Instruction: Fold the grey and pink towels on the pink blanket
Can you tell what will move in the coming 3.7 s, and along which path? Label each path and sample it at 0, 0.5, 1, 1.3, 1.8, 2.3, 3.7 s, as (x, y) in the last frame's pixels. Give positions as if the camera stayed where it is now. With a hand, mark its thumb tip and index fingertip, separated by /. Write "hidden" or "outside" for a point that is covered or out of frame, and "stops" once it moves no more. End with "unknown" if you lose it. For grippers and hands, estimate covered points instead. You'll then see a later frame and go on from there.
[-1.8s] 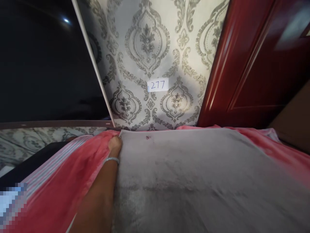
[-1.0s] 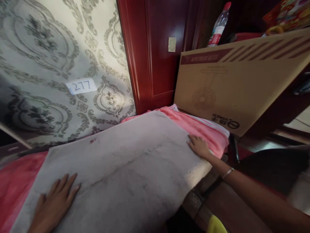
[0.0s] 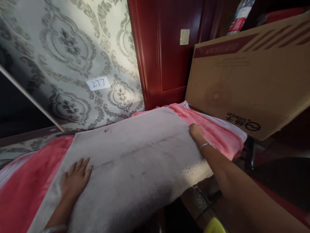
grey towel: (140, 149) (138, 150) (139, 153) (138, 157) (142, 159) (145, 158) (144, 152)
left hand: (88, 167)/(87, 159) (90, 168)/(88, 160) (84, 177)/(81, 168) (49, 210)/(49, 200) outside/(38, 232) outside (63, 187)/(53, 187)
right hand: (190, 126)/(190, 128) (179, 132)/(180, 126) (182, 139)/(182, 132) (205, 145)/(207, 141) (219, 157)/(222, 159) unknown

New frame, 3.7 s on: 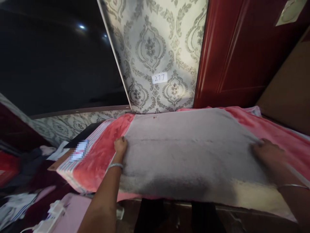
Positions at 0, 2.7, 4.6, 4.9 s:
left hand: (129, 139)/(124, 138) (125, 139)/(127, 136) (123, 139)/(124, 140) (122, 139)/(123, 141)

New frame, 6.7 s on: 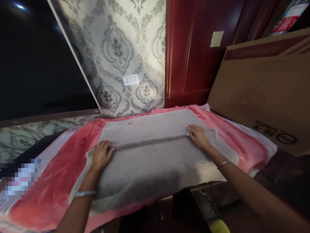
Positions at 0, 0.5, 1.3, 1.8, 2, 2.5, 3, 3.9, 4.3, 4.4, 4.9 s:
grey towel: (153, 142) (154, 144) (156, 143) (156, 147) (158, 150) (162, 172) (164, 168) (144, 107) (149, 117) (150, 120) (145, 104)
left hand: (113, 148)/(112, 143) (147, 146)/(149, 142) (110, 151)/(112, 149) (97, 155)/(102, 153) (93, 156)/(97, 153) (55, 164)/(59, 160) outside (40, 85)/(37, 89) (44, 96)/(44, 98) (47, 97)/(46, 99) (60, 83)/(58, 86)
right hand: (188, 133)/(186, 128) (161, 143)/(156, 139) (203, 134)/(198, 131) (208, 136)/(205, 136) (216, 140)/(214, 139) (264, 138)/(258, 134) (302, 97)/(294, 92) (228, 66)/(225, 66) (229, 70)/(225, 70) (228, 71)/(224, 71) (217, 69)/(213, 71)

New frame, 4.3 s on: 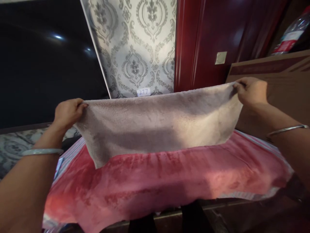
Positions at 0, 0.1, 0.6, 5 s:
grey towel: (162, 123) (162, 126) (158, 112) (170, 158)
left hand: (85, 104)/(83, 105) (87, 105)/(84, 106) (95, 94)/(92, 96) (111, 149)/(108, 150)
right hand: (233, 85)/(230, 85) (232, 85)/(229, 85) (222, 84)/(219, 85) (222, 146)/(223, 145)

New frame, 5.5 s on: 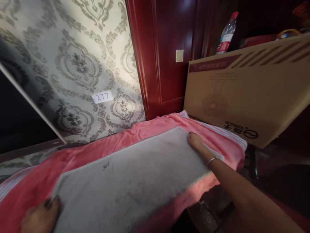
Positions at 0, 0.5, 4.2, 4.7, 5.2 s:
grey towel: (140, 178) (142, 174) (152, 177) (151, 177) (148, 180)
right hand: (190, 137)/(189, 134) (179, 128)/(180, 128) unknown

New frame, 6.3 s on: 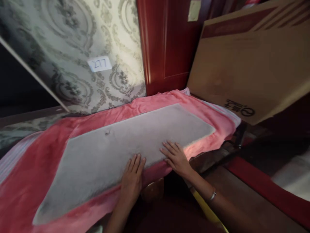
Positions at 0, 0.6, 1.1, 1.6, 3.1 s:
left hand: (136, 172)/(145, 159) (135, 169)/(147, 159) (134, 169)/(145, 159) (153, 156)/(158, 150) (155, 142)/(157, 132)
right hand: (165, 158)/(159, 150) (193, 135)/(195, 128) (194, 129)/(199, 123) (174, 133)/(173, 125) (172, 109)/(172, 106)

